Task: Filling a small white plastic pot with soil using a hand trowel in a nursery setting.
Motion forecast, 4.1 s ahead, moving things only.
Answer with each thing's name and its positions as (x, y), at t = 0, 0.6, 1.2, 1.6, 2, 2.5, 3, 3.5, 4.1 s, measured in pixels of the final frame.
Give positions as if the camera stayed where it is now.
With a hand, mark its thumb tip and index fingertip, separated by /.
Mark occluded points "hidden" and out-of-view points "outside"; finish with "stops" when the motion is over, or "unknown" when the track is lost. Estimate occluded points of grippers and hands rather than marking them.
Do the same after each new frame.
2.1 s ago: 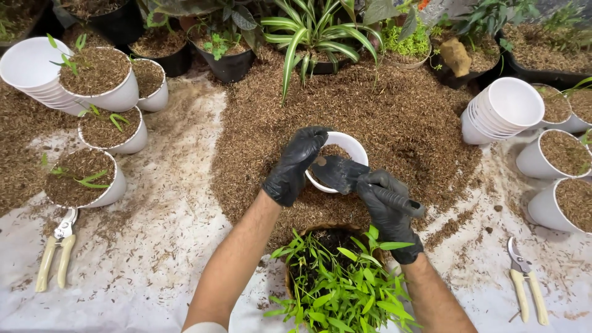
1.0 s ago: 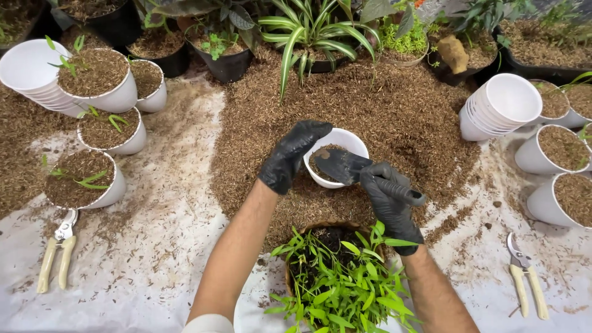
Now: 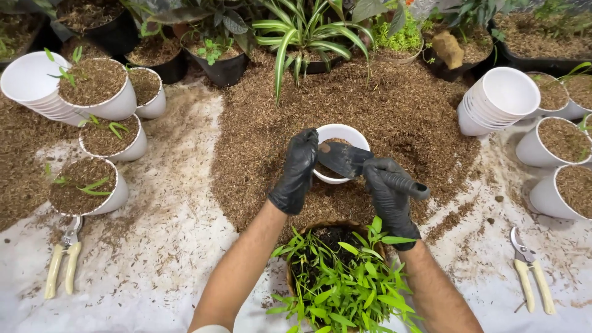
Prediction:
black hand trowel: (364, 165) (363, 164) (362, 167) (360, 165) (365, 161) (361, 168) (381, 154) (349, 101) (375, 120)
left hand: (320, 132)/(329, 131) (328, 127)/(332, 127) (328, 134)/(330, 134) (325, 132)/(326, 131) (316, 133)/(320, 130) (323, 134)/(326, 134) (308, 124)/(305, 116) (337, 91)/(316, 65) (348, 110)/(342, 80)
right hand: (366, 162)/(367, 164) (366, 162)/(367, 165) (367, 167)/(368, 167) (364, 162)/(364, 166) (366, 158)/(367, 160) (363, 167)/(364, 167) (383, 158)/(386, 152) (368, 144)/(353, 115) (352, 118)/(350, 111)

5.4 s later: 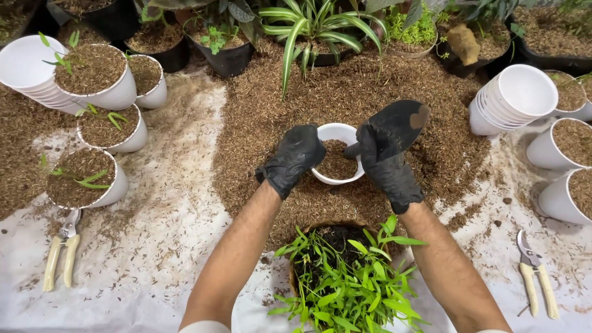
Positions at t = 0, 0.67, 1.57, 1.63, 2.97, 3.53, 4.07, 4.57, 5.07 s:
black hand trowel: (382, 135) (387, 140) (368, 145) (373, 147) (386, 137) (368, 141) (383, 139) (368, 143) (396, 139)
left hand: (325, 155)/(326, 139) (337, 150)/(336, 134) (344, 146)/(348, 134) (338, 145)/(339, 134) (331, 146)/(326, 136) (341, 144)/(342, 132) (327, 148)/(321, 136) (337, 141)/(337, 129) (334, 148)/(325, 133)
right hand: (360, 130)/(354, 138) (355, 127)/(350, 130) (348, 132)/(349, 125) (345, 129)/(346, 130) (347, 127)/(347, 144) (354, 134)/(352, 132) (348, 139)/(348, 144) (350, 131)/(348, 131) (367, 122)/(360, 134)

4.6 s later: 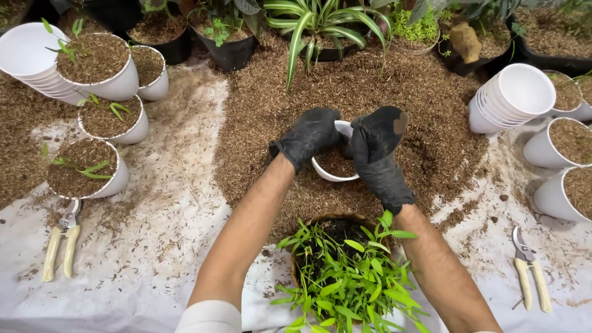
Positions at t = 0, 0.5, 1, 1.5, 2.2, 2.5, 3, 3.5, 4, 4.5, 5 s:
black hand trowel: (372, 136) (400, 132) (375, 137) (409, 136) (381, 153) (406, 142) (381, 145) (402, 145) (381, 153) (393, 144) (379, 152)
left hand: (339, 135)/(340, 124) (336, 142)/(328, 128) (350, 145)/(349, 120) (340, 142)/(331, 128) (351, 145)/(353, 124) (336, 145)/(329, 129) (336, 140)/(329, 129) (335, 145)/(327, 131) (343, 146)/(339, 119) (342, 150)/(334, 133) (332, 138)/(331, 128)
right hand: (355, 123)/(352, 124) (372, 114)/(364, 127) (350, 140)/(348, 124) (386, 114)/(376, 113) (369, 132)/(366, 129) (382, 125)/(374, 123) (361, 132)/(356, 125) (372, 129)/(365, 127) (354, 138)/(351, 138) (370, 131)/(359, 135) (355, 137)/(349, 140)

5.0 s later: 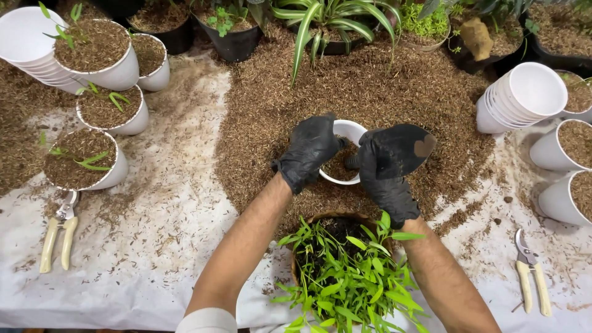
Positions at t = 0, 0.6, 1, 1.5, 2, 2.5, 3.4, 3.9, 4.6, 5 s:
black hand trowel: (386, 154) (406, 145) (385, 158) (393, 154) (385, 165) (377, 163) (384, 162) (383, 162) (389, 151) (376, 153)
left hand: (337, 136)/(336, 126) (347, 154)/(342, 131) (345, 142)/(333, 125) (354, 148)/(347, 124) (344, 140)/(330, 129) (353, 142)/(344, 124) (355, 145)/(352, 123) (349, 142)/(337, 124) (348, 141)/(340, 126) (334, 141)/(325, 132)
right hand: (362, 137)/(355, 140) (388, 121)/(372, 130) (366, 139)/(356, 138) (360, 152)/(356, 151) (361, 142)/(360, 134) (366, 142)/(360, 123) (358, 156)/(364, 144) (357, 149)/(357, 150) (367, 138)/(362, 150) (338, 155)/(339, 162)

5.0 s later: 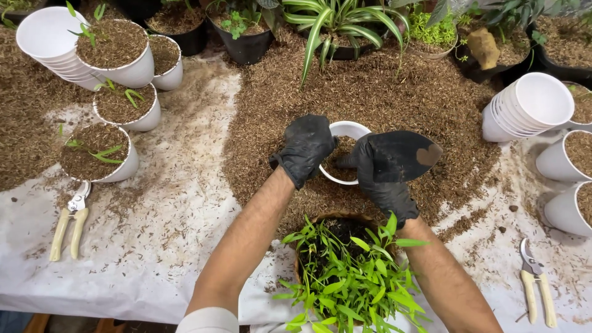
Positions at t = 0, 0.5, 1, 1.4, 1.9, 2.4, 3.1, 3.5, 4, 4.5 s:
black hand trowel: (382, 157) (390, 152) (375, 153) (385, 151) (379, 144) (388, 140) (382, 145) (409, 140) (385, 147) (408, 138)
left hand: (340, 145)/(332, 135) (348, 143)/(343, 134) (342, 140)/(336, 131) (345, 141)/(342, 128) (340, 139)/(339, 127) (344, 140)/(340, 128) (351, 149)/(359, 119) (338, 142)/(339, 125) (354, 144)/(354, 131) (347, 142)/(345, 127)
right hand: (344, 158)/(344, 166) (366, 140)/(359, 149) (352, 160)/(360, 137) (360, 140)/(355, 144) (360, 136)/(360, 136) (367, 132)/(366, 134) (365, 134)/(366, 136) (375, 136)/(370, 135) (361, 131)/(358, 137) (378, 129)/(378, 132)

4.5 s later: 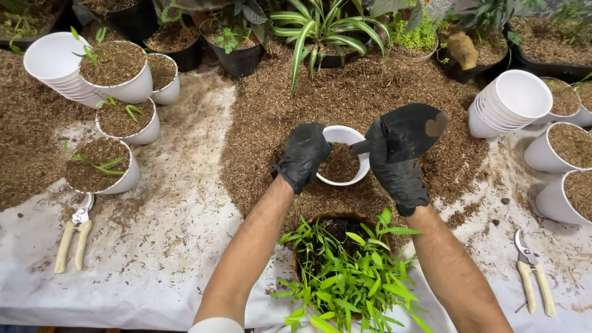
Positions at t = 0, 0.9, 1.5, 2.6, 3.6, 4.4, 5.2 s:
black hand trowel: (393, 137) (399, 136) (381, 144) (381, 147) stops
left hand: (339, 145)/(336, 131) (336, 150)/(333, 135) (343, 145)/(340, 128) (347, 149)/(350, 129) (351, 146)/(351, 127) (337, 142)/(333, 130) (334, 144)/(331, 130)
right hand: (364, 131)/(365, 133) (369, 132)/(366, 132) (355, 146)/(359, 147) (361, 137)/(360, 137) (357, 135)/(356, 135) (354, 138)/(353, 136) (352, 141)/(351, 138)

